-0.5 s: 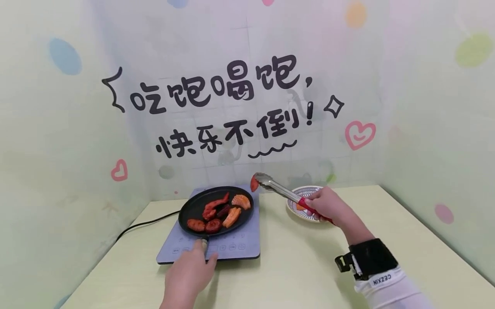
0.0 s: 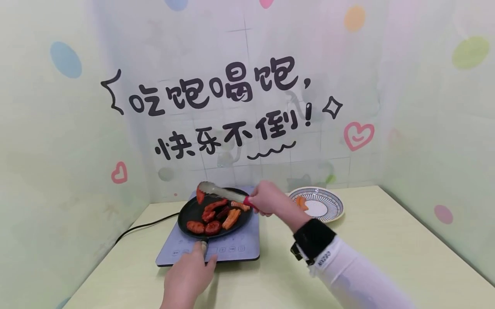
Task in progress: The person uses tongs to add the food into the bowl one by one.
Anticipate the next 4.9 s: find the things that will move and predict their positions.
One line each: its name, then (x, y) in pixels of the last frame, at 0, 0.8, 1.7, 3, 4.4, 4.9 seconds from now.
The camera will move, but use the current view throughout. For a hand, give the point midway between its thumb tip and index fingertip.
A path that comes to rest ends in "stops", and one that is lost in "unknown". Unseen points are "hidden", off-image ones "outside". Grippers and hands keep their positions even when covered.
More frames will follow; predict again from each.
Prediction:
metal tongs with red handles: (234, 197) (216, 210) (223, 204) (330, 183) (332, 184) (327, 179)
reddish chicken wing piece: (200, 197) (192, 213) (193, 217) stops
orange meat slice: (302, 203) (302, 203) (302, 203) (302, 203) (304, 193) (303, 189)
right hand: (243, 203) (226, 218) (237, 208) (330, 185) (332, 185) (329, 180)

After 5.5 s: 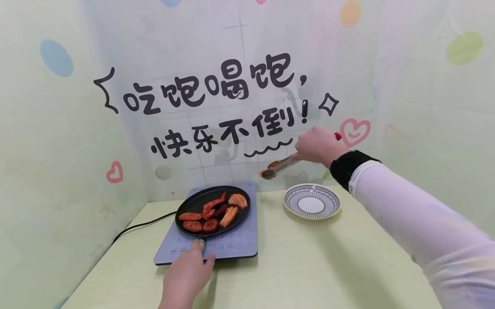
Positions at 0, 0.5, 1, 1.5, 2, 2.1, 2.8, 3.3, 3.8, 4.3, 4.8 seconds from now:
metal tongs with red handles: (294, 159) (240, 176) (223, 187) (216, 191) (222, 191) (222, 189) (222, 194) (213, 201) (205, 199) (221, 228) (253, 233)
orange meat slice: (267, 171) (212, 185) (194, 200) stops
right hand: (294, 160) (241, 177) (223, 189) (218, 195) (220, 196) (221, 194) (222, 198) (215, 204) (214, 209) (217, 238) (245, 233)

